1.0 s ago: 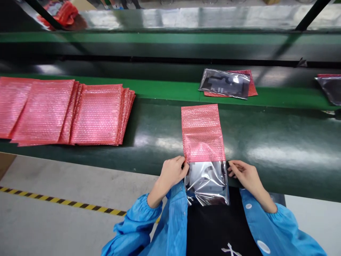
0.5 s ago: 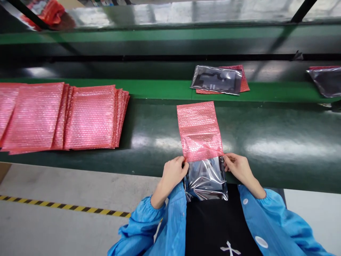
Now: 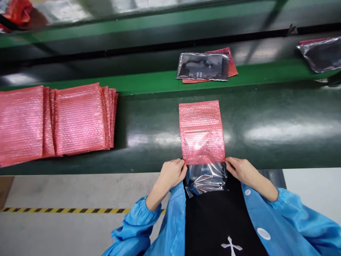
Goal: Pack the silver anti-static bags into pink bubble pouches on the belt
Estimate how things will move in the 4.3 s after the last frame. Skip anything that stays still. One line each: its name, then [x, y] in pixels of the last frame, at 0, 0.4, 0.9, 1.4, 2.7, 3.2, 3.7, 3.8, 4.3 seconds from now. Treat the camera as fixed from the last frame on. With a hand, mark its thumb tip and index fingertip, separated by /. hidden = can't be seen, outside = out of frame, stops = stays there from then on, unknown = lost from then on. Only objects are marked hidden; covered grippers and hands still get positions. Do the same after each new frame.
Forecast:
pink bubble pouch: [201, 132] [202, 145] [201, 158] [210, 124] [61, 127] [74, 127] stops
silver anti-static bag: [206, 176] [207, 186] [208, 170] [211, 106] hidden hidden hidden hidden hidden
silver anti-static bag: [203, 67] [203, 67] [203, 67] [203, 67] [203, 67] [203, 67] [203, 67] [203, 67] [161, 74]
left hand: [184, 165]/[182, 170] [185, 180]/[182, 186] [188, 200]/[182, 207] [134, 136]/[114, 161] [74, 141]/[68, 139] [80, 147]/[82, 155] [154, 124]/[153, 136] [177, 118]/[175, 127] [188, 119]/[187, 123]
right hand: [226, 163]/[225, 166] [228, 178]/[227, 182] [231, 189]/[231, 195] unknown

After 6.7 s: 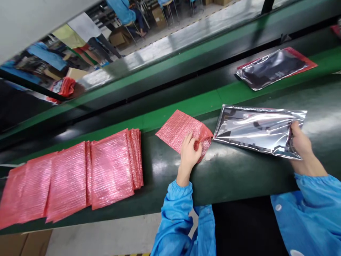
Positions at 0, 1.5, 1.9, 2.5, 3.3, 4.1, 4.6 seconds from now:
pink bubble pouch: [184, 134] [190, 126] [193, 123] [197, 124] [233, 130] [226, 140] [224, 151]
silver anti-static bag: [259, 132] [246, 140] [248, 140] [252, 140] [260, 189] [245, 197] [249, 203]
left hand: [199, 144]/[200, 140] [201, 148]/[199, 152] [204, 149]/[205, 153] [226, 149]/[220, 147] [230, 160]/[223, 153] [212, 165]/[213, 159] [213, 185]/[211, 191]
right hand: [289, 125]/[284, 130] [268, 130]/[265, 140] unknown

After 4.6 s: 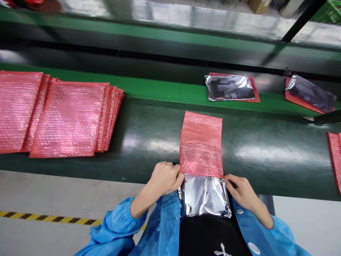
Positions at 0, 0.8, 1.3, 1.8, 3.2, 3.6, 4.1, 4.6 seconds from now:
pink bubble pouch: [202, 145] [213, 154] [226, 162] [108, 169] [69, 125] [62, 124] stops
silver anti-static bag: [205, 193] [219, 110] hidden hidden hidden hidden hidden hidden
pink bubble pouch: [255, 90] [255, 90] [255, 90] [255, 90] [255, 90] [255, 90] [250, 91] [241, 87]
silver anti-static bag: [230, 88] [230, 88] [230, 88] [230, 88] [209, 90] [220, 93] [259, 121] [253, 129]
left hand: [179, 172]/[175, 177] [169, 126]/[160, 143] [183, 168]/[212, 149] [129, 153]/[128, 144] [78, 161]/[77, 157] [163, 136]/[166, 131] [200, 112]/[195, 98] [193, 99]/[193, 101]
right hand: [225, 180]/[223, 187] [267, 122]/[273, 134] [247, 158]/[244, 165] [176, 181]/[171, 184] [219, 98]/[223, 100] [213, 105]/[214, 108] [258, 127]/[255, 133] [264, 125]/[257, 128]

